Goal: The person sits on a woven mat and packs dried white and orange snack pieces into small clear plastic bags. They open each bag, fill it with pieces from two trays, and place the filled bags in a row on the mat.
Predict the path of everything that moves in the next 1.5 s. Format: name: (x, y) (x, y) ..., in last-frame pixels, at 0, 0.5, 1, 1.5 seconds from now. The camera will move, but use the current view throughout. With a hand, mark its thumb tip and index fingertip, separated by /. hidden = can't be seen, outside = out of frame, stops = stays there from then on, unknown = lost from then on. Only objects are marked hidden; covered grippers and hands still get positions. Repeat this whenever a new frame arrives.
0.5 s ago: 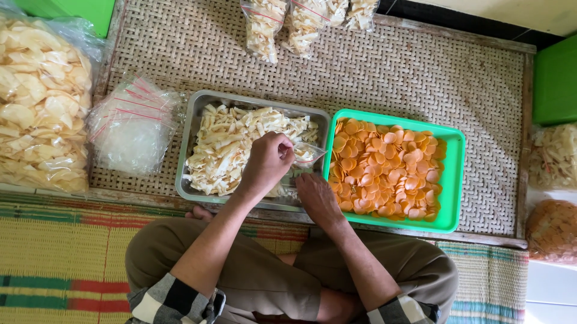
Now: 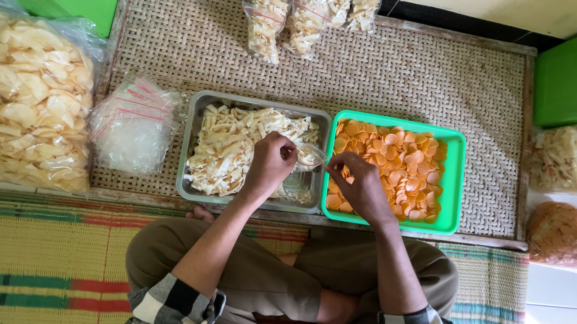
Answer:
right hand: (328, 170)/(328, 168) (325, 159)/(319, 157) (325, 173)/(324, 169) (284, 195)/(281, 184)

